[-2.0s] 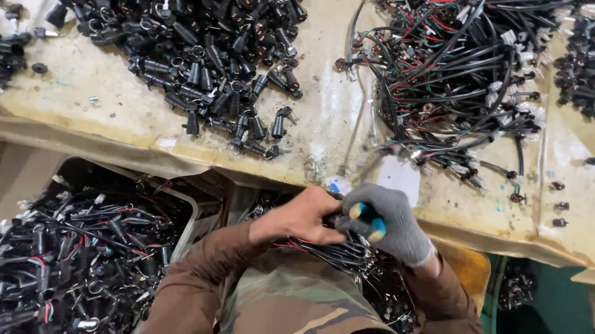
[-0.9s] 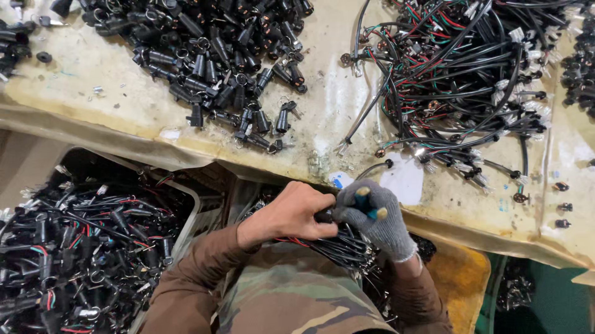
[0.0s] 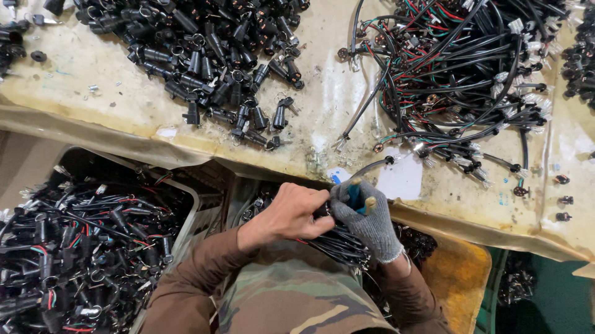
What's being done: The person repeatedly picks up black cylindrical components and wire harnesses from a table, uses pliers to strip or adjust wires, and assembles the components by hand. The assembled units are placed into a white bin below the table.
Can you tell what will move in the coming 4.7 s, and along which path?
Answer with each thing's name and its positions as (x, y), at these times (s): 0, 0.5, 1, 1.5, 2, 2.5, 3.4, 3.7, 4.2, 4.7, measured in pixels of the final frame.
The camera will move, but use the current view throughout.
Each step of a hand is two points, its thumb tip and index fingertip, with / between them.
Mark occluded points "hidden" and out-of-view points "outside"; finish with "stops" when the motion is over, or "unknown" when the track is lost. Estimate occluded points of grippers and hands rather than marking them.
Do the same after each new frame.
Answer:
blue-handled pliers: (359, 199) (363, 211) (412, 223) (405, 236) (380, 152) (350, 171) (373, 227) (360, 208) (420, 256) (429, 164)
black ignition lock cylinder: (323, 212) (319, 220) (335, 239) (338, 243) (299, 212) hidden hidden hidden hidden hidden
black wire harness: (364, 170) (362, 174) (363, 189) (369, 193) (337, 225) hidden hidden hidden hidden hidden
black ignition lock cylinder: (280, 115) (280, 115) (280, 115) (280, 115) (280, 115) (287, 116) (338, 231) (328, 213) (341, 259) (310, 242)
black wire harness: hidden hidden hidden hidden hidden hidden (348, 178) (327, 164) (343, 198) (358, 235)
left hand: (329, 218)/(315, 207) (326, 231)/(311, 219) (336, 245)/(327, 232) (346, 251)/(343, 235) (296, 251)/(313, 232) (297, 126)/(289, 109) (341, 245)/(343, 230) (336, 223)/(327, 208) (354, 269)/(362, 250) (302, 259)/(317, 246)
right hand: (336, 203)/(341, 197) (333, 216)/(345, 207) (413, 221)/(397, 224) (387, 229)/(381, 237) (375, 148)/(377, 139) (349, 176)/(355, 157) (356, 230)/(358, 221) (339, 206)/(348, 199) (411, 255)/(388, 256) (416, 162)/(428, 155)

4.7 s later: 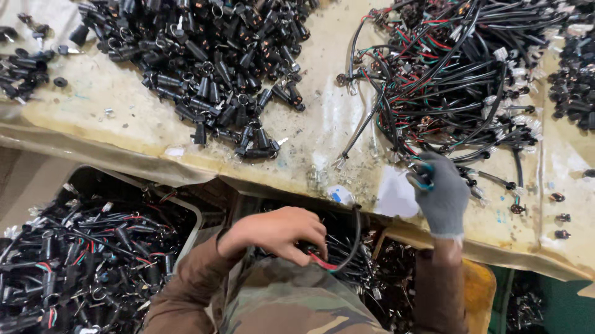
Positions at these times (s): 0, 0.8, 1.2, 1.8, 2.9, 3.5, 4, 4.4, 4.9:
blue-handled pliers: (420, 174) (354, 171) (348, 177) (368, 221) (439, 234) (417, 128) (367, 178) (361, 177) (371, 187)
black wire harness: (354, 243) (320, 228) (320, 228) hidden hidden hidden hidden hidden hidden
black ignition lock cylinder: (294, 92) (288, 91) (319, 169) (331, 220) (351, 256) (317, 233) hidden hidden hidden
black wire harness: hidden (393, 127) (389, 128) (357, 177) (362, 197) (347, 246) hidden hidden hidden
black ignition lock cylinder: (284, 95) (284, 95) (284, 95) (284, 95) (284, 95) (284, 95) (274, 85) (304, 112) (309, 179)
black wire harness: hidden hidden hidden hidden hidden hidden (393, 116) (394, 129) (396, 138)
left hand: (301, 269)/(315, 256) (300, 96)/(289, 85) (311, 161)/(327, 166) (341, 235)/(343, 220) (351, 270)/(354, 256) (333, 262)/(335, 251) (291, 83)/(277, 72) (308, 129)/(301, 102) (337, 205)/(334, 182)
right hand: (409, 173)/(419, 166) (356, 176)/(359, 163) (353, 183)/(355, 171) (350, 216)/(358, 205) (440, 246)/(415, 249) (416, 129)/(423, 122) (364, 186)/(370, 174) (363, 186)/(362, 165) (363, 187)/(370, 179)

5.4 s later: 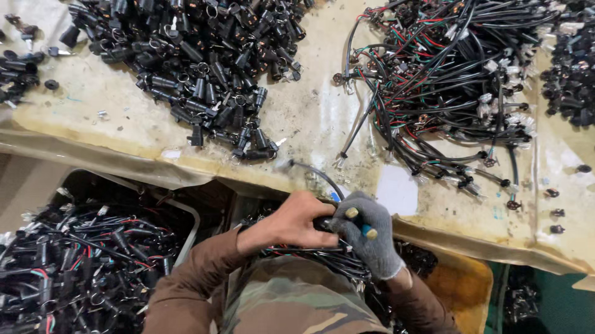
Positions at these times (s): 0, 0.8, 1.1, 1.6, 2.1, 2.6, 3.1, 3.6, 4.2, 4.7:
blue-handled pliers: (361, 223) (402, 212) (411, 133) (536, 129) (347, 179) (352, 179) (353, 180) (354, 179) (355, 184) (304, 153)
black ignition lock cylinder: (324, 223) (339, 244) (310, 231) hidden hidden hidden hidden hidden hidden hidden
black wire harness: (323, 176) (346, 179) (342, 239) hidden hidden hidden hidden hidden hidden hidden
black wire harness: hidden hidden hidden hidden (371, 133) (377, 135) (378, 136) (381, 135) (374, 136) (357, 117)
pile of black lock cylinders: (200, 58) (200, 58) (200, 58) (200, 58) (200, 58) (200, 58) (200, 58) (237, 50) (236, 34) (263, 23)
left hand: (333, 243)/(329, 227) (345, 262)/(348, 247) (306, 263)/(321, 251) (270, 164)/(270, 143) (278, 160)/(276, 138) (278, 160)/(273, 140) (280, 159)/(269, 137) (264, 137)/(225, 86) (368, 76)/(376, 50) (362, 72)/(366, 53)
right hand: (333, 219)/(339, 213) (394, 214)/(380, 225) (404, 137)/(415, 135) (516, 107)/(513, 107) (342, 187)/(349, 170) (351, 182)/(357, 169) (351, 178)/(359, 170) (350, 177)/(357, 171) (352, 186)/(360, 171) (314, 163)/(317, 143)

